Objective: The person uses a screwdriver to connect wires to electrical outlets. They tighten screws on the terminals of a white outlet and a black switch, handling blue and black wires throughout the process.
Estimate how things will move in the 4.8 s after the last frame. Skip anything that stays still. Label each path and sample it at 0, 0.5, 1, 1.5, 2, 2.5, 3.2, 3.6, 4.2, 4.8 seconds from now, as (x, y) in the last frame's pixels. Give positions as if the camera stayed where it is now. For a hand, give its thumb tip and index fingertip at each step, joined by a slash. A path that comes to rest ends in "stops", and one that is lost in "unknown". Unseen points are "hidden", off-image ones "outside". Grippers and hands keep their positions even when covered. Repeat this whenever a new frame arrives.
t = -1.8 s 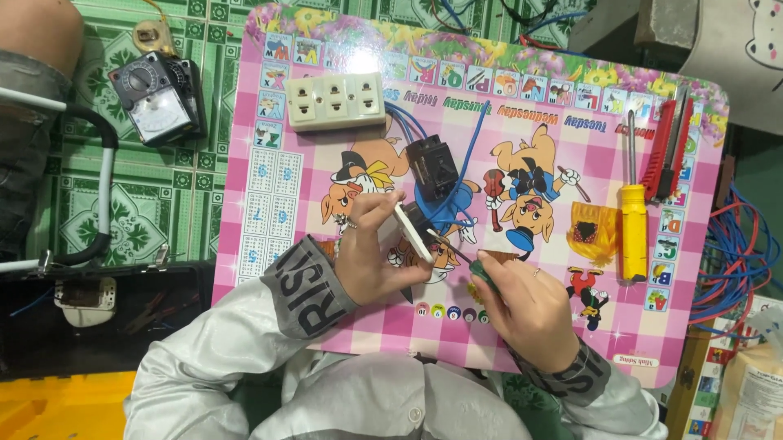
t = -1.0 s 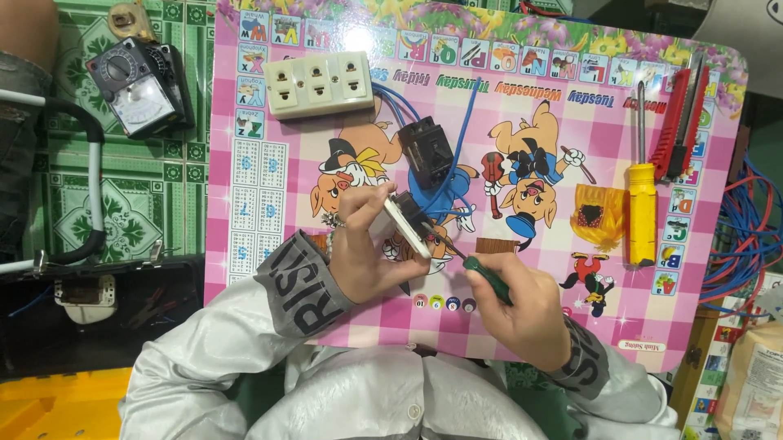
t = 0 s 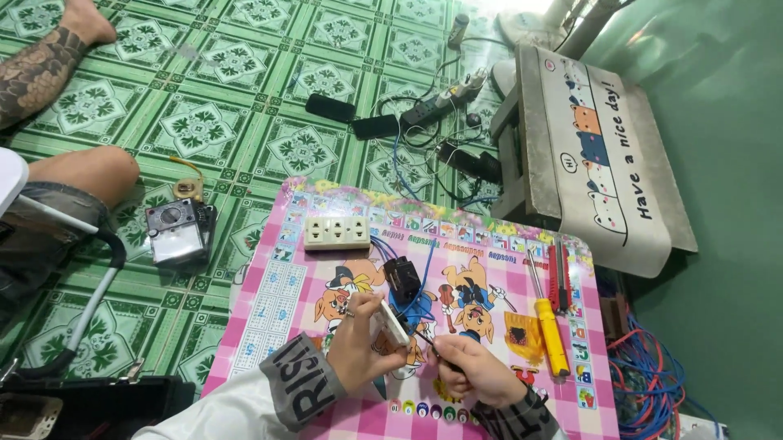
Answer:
right hand: (436, 341)/(435, 366) (428, 351)/(413, 360) (423, 356)/(414, 348) (424, 355)/(408, 352) (435, 350)/(421, 371) (433, 348)/(421, 370) (433, 348)/(421, 371) (432, 353)/(419, 372) (433, 355)/(418, 374) (429, 352)/(413, 362)

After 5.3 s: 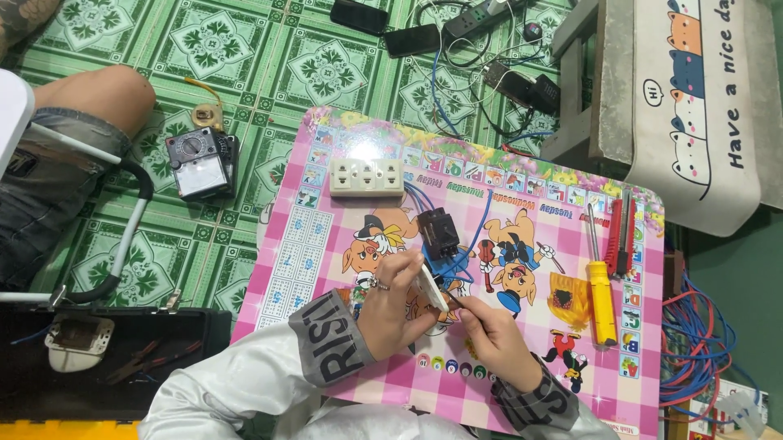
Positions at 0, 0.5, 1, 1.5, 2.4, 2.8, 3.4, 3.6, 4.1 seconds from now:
left hand: (437, 306)/(421, 258) (440, 306)/(421, 257) (446, 314)/(425, 250) (439, 307)/(424, 241) (440, 313)/(422, 244) (432, 299)/(421, 250) (442, 292)/(431, 242) stops
right hand: (462, 314)/(447, 310) (462, 314)/(446, 309) (465, 314)/(450, 307) (469, 313)/(468, 297) (472, 318)/(462, 302) (473, 318)/(460, 302) (472, 300)/(457, 292) (473, 301)/(455, 293) (478, 297)/(460, 293)

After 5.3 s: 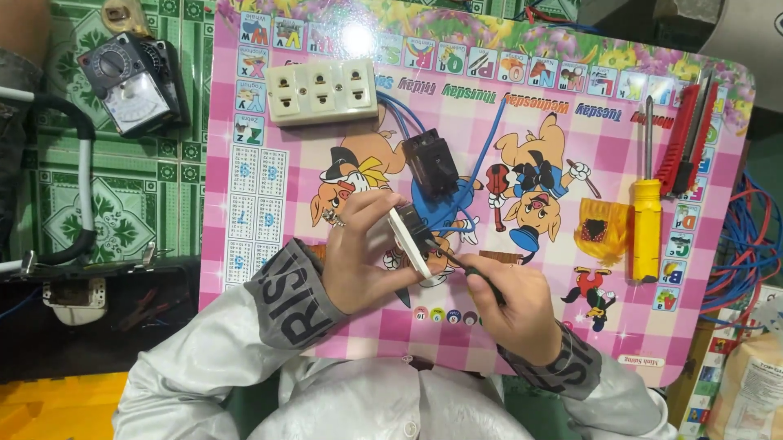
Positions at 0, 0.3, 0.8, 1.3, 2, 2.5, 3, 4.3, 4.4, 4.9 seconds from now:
white outlet plate with blue wire: (411, 240) (411, 241) (414, 247) (414, 252) (414, 249) (414, 254) (411, 257) (406, 239) stops
green-handled screwdriver: (472, 271) (472, 271) (470, 270) (471, 275) (470, 273) (471, 279) (470, 293) (477, 280) stops
left hand: (436, 270)/(397, 201) (436, 267)/(395, 204) (432, 255)/(394, 214) (427, 252)/(394, 215) (428, 250)/(404, 215) (432, 254)/(411, 235) (429, 257)/(405, 247) (431, 279)/(395, 198) (432, 283)/(394, 202) (434, 286)/(397, 206)
right hand: (474, 279)/(462, 260) (476, 281)/(463, 260) (473, 278)/(460, 262) (467, 282)/(465, 261) (474, 260)/(459, 282) (459, 274)/(453, 268) (459, 275)/(469, 308) (472, 286)/(480, 273) (463, 284)/(473, 272) (471, 285)/(477, 269)

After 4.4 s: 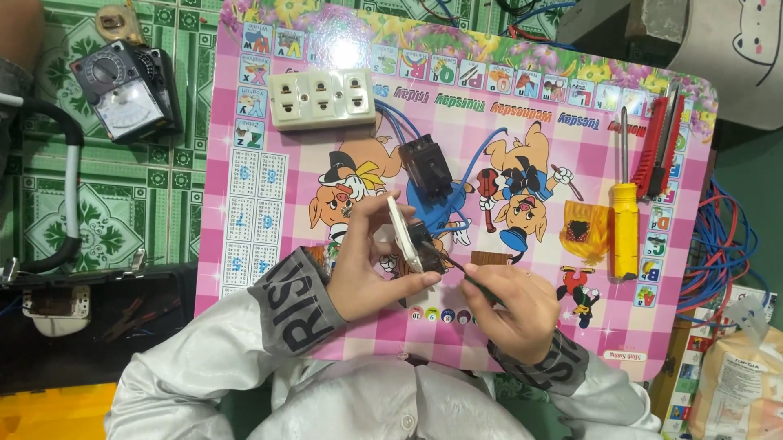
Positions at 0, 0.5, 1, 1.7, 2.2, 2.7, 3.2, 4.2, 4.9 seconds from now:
white outlet plate with blue wire: (410, 237) (411, 239) (413, 246) (417, 249) (420, 252) (427, 251) (410, 231) (411, 230) (413, 237)
green-handled screwdriver: (473, 279) (477, 278) (479, 276) (473, 281) (477, 277) (477, 274) (485, 262) (476, 278) (473, 284)
left hand: (435, 279)/(397, 202) (437, 281)/(401, 204) (432, 271)/(394, 206) (433, 260)/(395, 220) (432, 254)/(404, 224) (431, 266)/(414, 213) (434, 269)/(400, 188) (436, 271)/(403, 195) (435, 271)/(398, 201)
right hand: (463, 281)/(472, 268) (471, 281)/(477, 266) (476, 286)/(476, 266) (469, 285)/(466, 267) (482, 266)/(470, 277) (463, 276)/(476, 260) (486, 271)/(498, 267) (477, 286)/(485, 284) (472, 305)/(481, 295)

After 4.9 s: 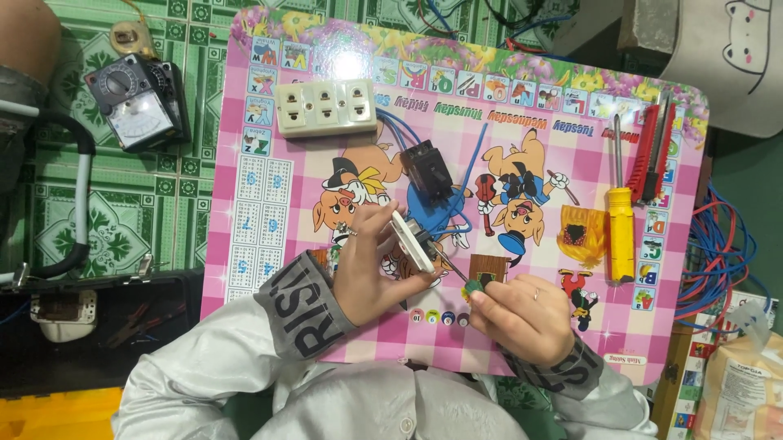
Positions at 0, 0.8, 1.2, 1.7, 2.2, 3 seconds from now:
white outlet plate with blue wire: (412, 241) (412, 239) (412, 241) (410, 244) (412, 245) (404, 270)
left hand: (433, 274)/(398, 205) (431, 265)/(393, 207) (429, 265)/(393, 211) (429, 265)/(391, 215) (428, 270)/(396, 207) (422, 295)/(410, 228)
right hand: (470, 307)/(478, 297) (468, 281)/(469, 282) (468, 291)/(467, 290) (472, 281)/(475, 286) (468, 285)/(472, 290) (476, 313)/(475, 312)

